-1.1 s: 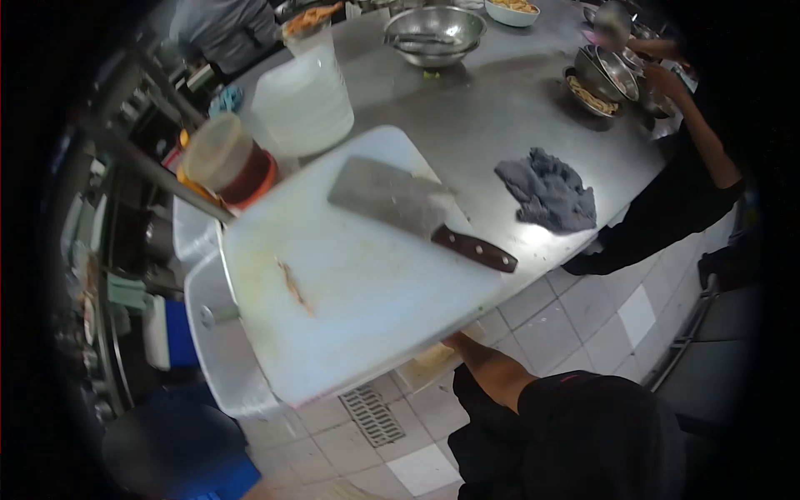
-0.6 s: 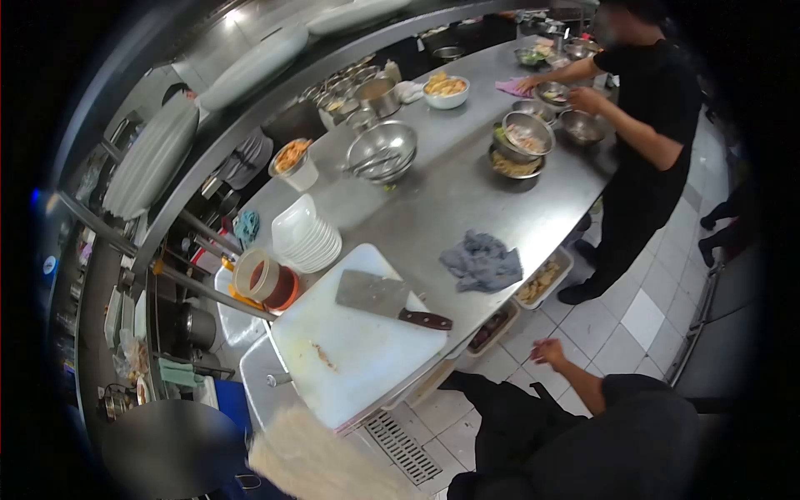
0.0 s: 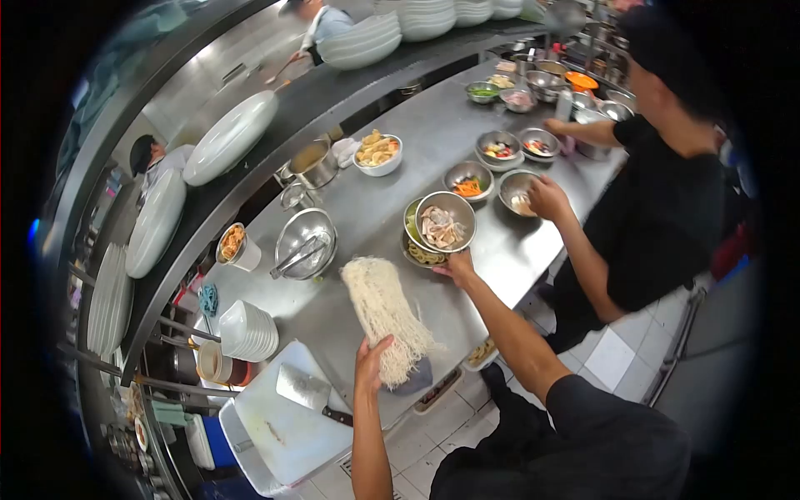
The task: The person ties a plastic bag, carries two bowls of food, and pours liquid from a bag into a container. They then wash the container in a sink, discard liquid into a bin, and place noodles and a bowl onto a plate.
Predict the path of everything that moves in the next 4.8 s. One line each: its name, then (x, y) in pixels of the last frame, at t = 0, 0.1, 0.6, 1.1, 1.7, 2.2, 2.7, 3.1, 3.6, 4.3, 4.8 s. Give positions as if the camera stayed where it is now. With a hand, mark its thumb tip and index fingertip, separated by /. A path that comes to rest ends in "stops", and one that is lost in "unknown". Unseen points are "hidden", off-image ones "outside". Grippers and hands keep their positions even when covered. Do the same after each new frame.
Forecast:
block of dried white noodles: (385, 317) (394, 287) (375, 211) (375, 211) (375, 211) (375, 211) (375, 211) (375, 211) (375, 211) (375, 211) hidden
stack of steel bowls with meat, greens and noodles: (440, 229) (433, 212) (409, 168) (409, 168) (409, 168) (412, 165) (419, 151) (427, 169) (419, 172) stops
white oval plate: (231, 136) (231, 136) (231, 136) (231, 136) (232, 179) (457, 265) (444, 228) (415, 202) (422, 199) stops
left hand: (391, 340)/(384, 329) (396, 306)/(390, 300) (378, 235)/(354, 238) (219, 170)/(209, 149) (161, 208)/(151, 198) (473, 283)/(467, 275) (472, 248)/(470, 245) (447, 209)/(450, 205) (406, 329)/(400, 316) (652, 383)/(653, 374) (708, 257)/(706, 252)
right hand: (442, 243)/(448, 236) (435, 228)/(441, 222) (424, 216)/(429, 206) (430, 290)/(429, 285) (432, 200)/(433, 203) (419, 181)/(416, 185) (432, 169)/(425, 166) (437, 184)/(434, 181) (481, 324)/(477, 320) (673, 402)/(680, 395) (708, 359)/(702, 362)

